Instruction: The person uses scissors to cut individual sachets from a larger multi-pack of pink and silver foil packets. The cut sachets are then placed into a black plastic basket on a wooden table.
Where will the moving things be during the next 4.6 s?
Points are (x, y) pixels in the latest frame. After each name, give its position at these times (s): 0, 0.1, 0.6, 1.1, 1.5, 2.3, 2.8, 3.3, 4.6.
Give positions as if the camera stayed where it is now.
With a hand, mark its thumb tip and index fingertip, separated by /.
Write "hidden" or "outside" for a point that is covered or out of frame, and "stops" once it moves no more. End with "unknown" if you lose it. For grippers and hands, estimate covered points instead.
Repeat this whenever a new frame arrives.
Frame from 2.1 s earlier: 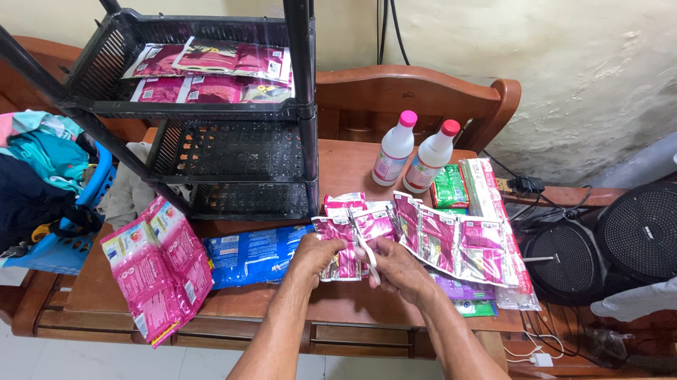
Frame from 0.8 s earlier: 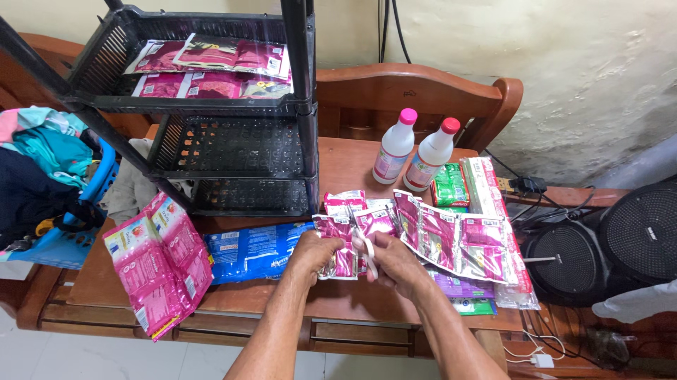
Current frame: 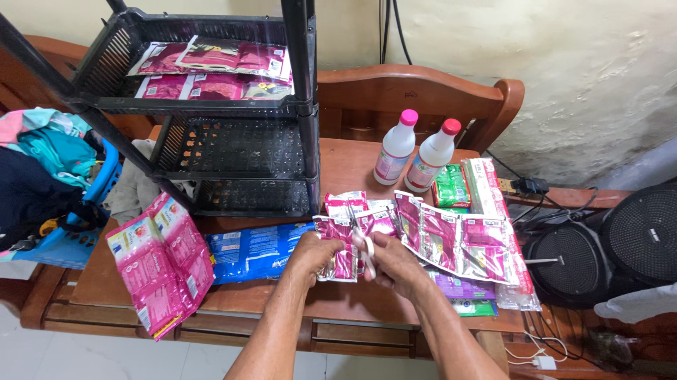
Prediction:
white-handled scissors: (362, 241) (361, 239) (359, 243) (384, 236) (377, 236) (381, 253) stops
single pink foil sachet: (337, 245) (337, 243) (331, 242) (329, 244) (333, 245) (317, 234) (253, 158) (228, 80) (256, 80)
left hand: (343, 244)/(346, 241) (344, 244)/(346, 240) (339, 242)/(343, 239) (332, 245)/(332, 224) (329, 242)/(332, 223) (291, 219)/(308, 210) (201, 153)/(206, 139) (141, 84)/(132, 60) (213, 105)/(218, 95)
right hand: (356, 238)/(362, 253) (356, 236)/(363, 251) (353, 256)/(359, 261) (391, 258)/(397, 248) (398, 262)/(398, 251) (392, 259)/(397, 254) (274, 186)/(284, 179) (260, 82)/(259, 72) (242, 96)/(243, 87)

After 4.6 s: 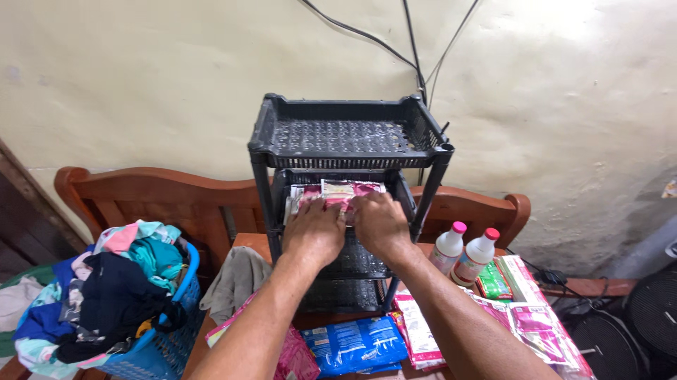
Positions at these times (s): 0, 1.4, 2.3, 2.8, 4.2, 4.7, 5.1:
white-handled scissors: (448, 332) (448, 332) (446, 326) (447, 322) (501, 333) (502, 336) (502, 327)
single pink foil sachet: (351, 194) (307, 207) stops
strip of pink and silver foil sachets: (513, 325) (513, 325) (513, 325) (508, 321) (482, 316) (475, 323) (471, 323)
left hand: (342, 216)/(337, 208) (441, 349)/(436, 351) (430, 342)/(433, 347) (422, 334)/(428, 341) (410, 321)/(401, 321) (399, 321)/(390, 317) (411, 331)/(404, 321)
right hand: (358, 209)/(354, 203) (484, 346)/(483, 338) (468, 358)/(467, 339) (446, 347)/(456, 341) (505, 342)/(514, 328) (502, 350)/(520, 334) (502, 342)/(512, 354)

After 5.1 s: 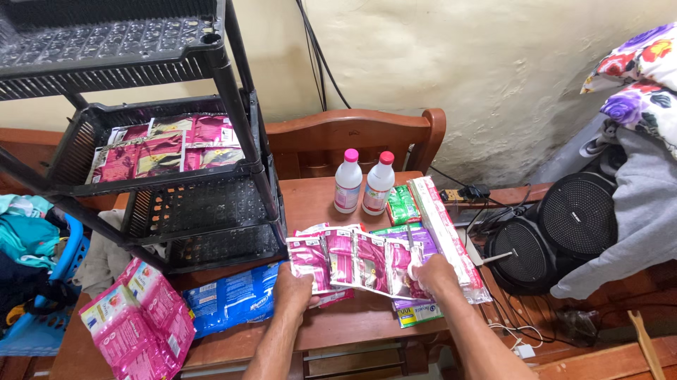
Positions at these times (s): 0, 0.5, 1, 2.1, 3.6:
white-handled scissors: (413, 255) (432, 242) (508, 205) (355, 311) (403, 309)
strip of pink and silver foil sachets: (361, 261) (368, 263) (402, 257) (387, 264) (395, 264)
left hand: (311, 276)/(307, 266) (310, 277)/(303, 267) (307, 280)/(299, 268) (311, 288)/(293, 285) (322, 286)/(318, 280)
right hand: (413, 270)/(422, 278) (438, 252)/(437, 253) (503, 228)/(512, 227) (348, 317)/(354, 321) (397, 323)/(401, 324)

